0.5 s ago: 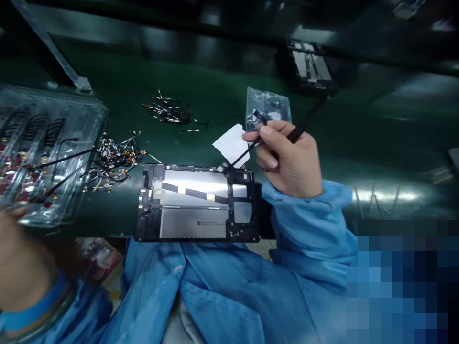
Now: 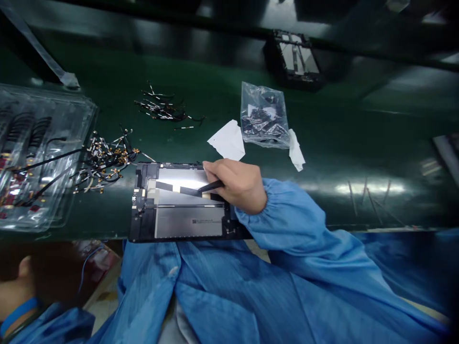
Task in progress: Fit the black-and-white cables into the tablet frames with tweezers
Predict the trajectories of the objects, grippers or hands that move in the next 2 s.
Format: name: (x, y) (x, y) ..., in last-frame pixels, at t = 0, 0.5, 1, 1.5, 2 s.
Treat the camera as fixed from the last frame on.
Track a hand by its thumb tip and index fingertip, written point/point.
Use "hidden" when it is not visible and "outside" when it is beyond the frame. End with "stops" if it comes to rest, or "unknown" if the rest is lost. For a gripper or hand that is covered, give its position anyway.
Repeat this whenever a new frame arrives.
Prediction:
black tweezers: (210, 186) (198, 191) (200, 192) (215, 198) (216, 198)
right hand: (209, 171)/(204, 169) (204, 177)/(200, 173) (210, 176)/(202, 175) (224, 182)/(212, 175) (223, 182)/(212, 175)

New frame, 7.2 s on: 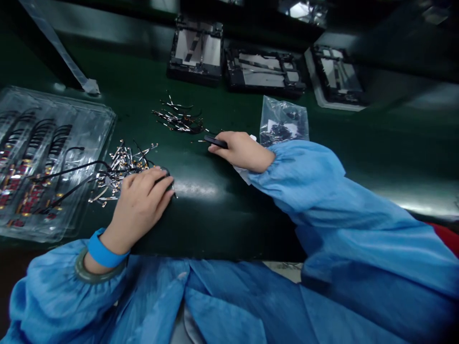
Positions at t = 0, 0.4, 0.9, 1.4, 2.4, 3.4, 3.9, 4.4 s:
black tweezers: (215, 141) (180, 192) (176, 210) (231, 136) (205, 173) (195, 198) (193, 205) (195, 192)
left hand: (169, 192)/(170, 179) (153, 183)/(153, 167) (153, 180)/(157, 160) (181, 202)/(189, 188) (180, 208)/(190, 199) stops
right hand: (212, 148)/(213, 150) (183, 178)/(163, 176) (181, 191)/(176, 190) (230, 140)/(230, 139) (207, 168)/(202, 167) (191, 185)/(181, 180) (191, 191)/(179, 182) (187, 181)/(178, 176)

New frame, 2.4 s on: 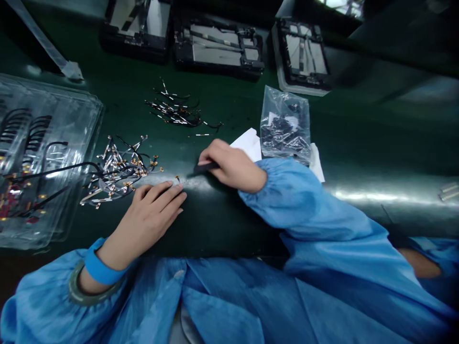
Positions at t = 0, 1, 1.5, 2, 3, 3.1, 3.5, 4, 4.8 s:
black tweezers: (203, 169) (193, 196) (191, 203) (192, 190) (181, 167) (181, 167) (177, 166) (174, 163) (192, 194)
right hand: (205, 164)/(200, 163) (188, 182)/(178, 177) (188, 189)/(175, 180) (184, 179)/(174, 173) (177, 176)/(175, 174) (177, 175)/(175, 174) (177, 177)/(177, 177) (179, 176)/(180, 174) (197, 185)/(178, 176)

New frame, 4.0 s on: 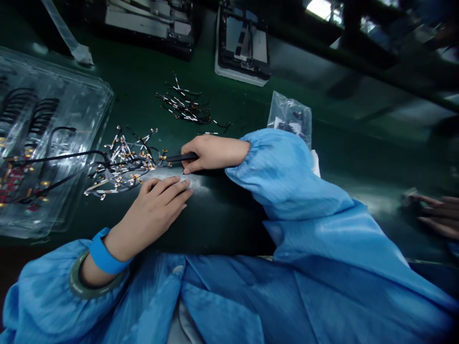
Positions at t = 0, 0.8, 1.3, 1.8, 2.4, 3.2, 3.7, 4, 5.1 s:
black tweezers: (181, 158) (197, 190) (262, 37) (291, 81) (346, 166) (323, 156) (319, 154) (328, 155) (278, 172)
black tablet frame with silver panel: (244, 43) (244, 43) (244, 43) outside (188, 172) (209, 217) (206, 216) (205, 217) (206, 222)
short black-and-white cable: (184, 178) (185, 178) (208, 144) stops
left hand: (182, 204)/(192, 193) (179, 201)/(188, 193) (163, 189)/(175, 183) (153, 185)/(161, 163) (143, 175)/(137, 153) (184, 182)/(188, 175) (185, 183)/(189, 177) (185, 183)/(189, 177) (236, 208)/(221, 189)
right hand: (186, 172)/(187, 169) (204, 181)/(185, 171) (259, 41)/(268, 46) outside/(239, 4) (391, 134)/(320, 154) (303, 147)/(298, 148) (308, 142)/(299, 146) (309, 142)/(305, 146) (264, 177)/(245, 175)

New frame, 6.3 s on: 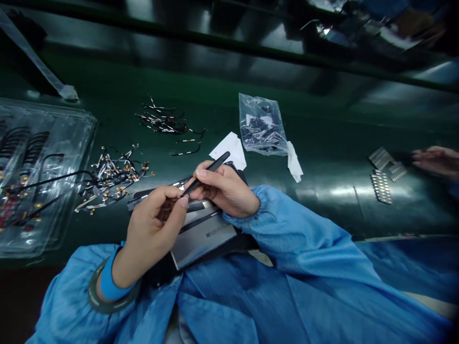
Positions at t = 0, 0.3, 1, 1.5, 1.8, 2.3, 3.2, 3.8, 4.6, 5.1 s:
black tweezers: (207, 173) (207, 173) (204, 174) (203, 176) (203, 175) (202, 175) (215, 164) (213, 165) (215, 169) (239, 152)
long black flex cable: (44, 207) (44, 207) (44, 207) (44, 207) (44, 207) (44, 207) (44, 207) (44, 206) (43, 204) (100, 184)
left hand: (186, 201)/(186, 204) (185, 201)/(186, 202) (190, 201)/(188, 207) (192, 204)/(187, 208) (190, 204)/(188, 208) (188, 201)/(188, 208) (137, 187)/(136, 186) (76, 205)/(64, 194) (58, 197)/(59, 198) (97, 177)/(94, 171)
right hand: (195, 171)/(196, 177) (193, 173)/(194, 178) (190, 173)/(192, 183) (187, 175)/(190, 186) (187, 173)/(191, 187) (187, 174)/(191, 188) (189, 170)/(195, 171) (187, 173)/(192, 172) (190, 178)/(192, 175) (214, 153)/(207, 163)

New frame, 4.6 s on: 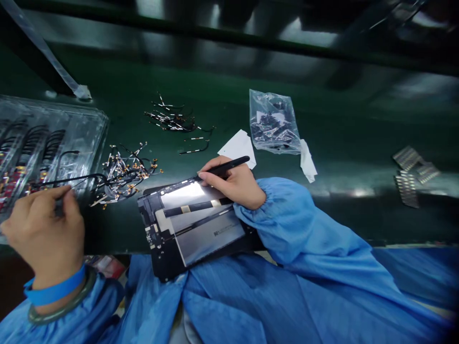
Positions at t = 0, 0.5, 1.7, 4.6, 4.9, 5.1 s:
black tweezers: (224, 167) (250, 150) (227, 186) hidden hidden (223, 195)
long black flex cable: (61, 198) (114, 179) (192, 178) hidden hidden (198, 184)
left hand: (73, 192)/(74, 193) (110, 173)/(106, 167) (196, 188)/(193, 186) outside/(6, 293) outside (71, 231)/(64, 206)
right hand: (199, 175)/(200, 173) (224, 150)/(216, 161) (193, 187)/(192, 176) unknown

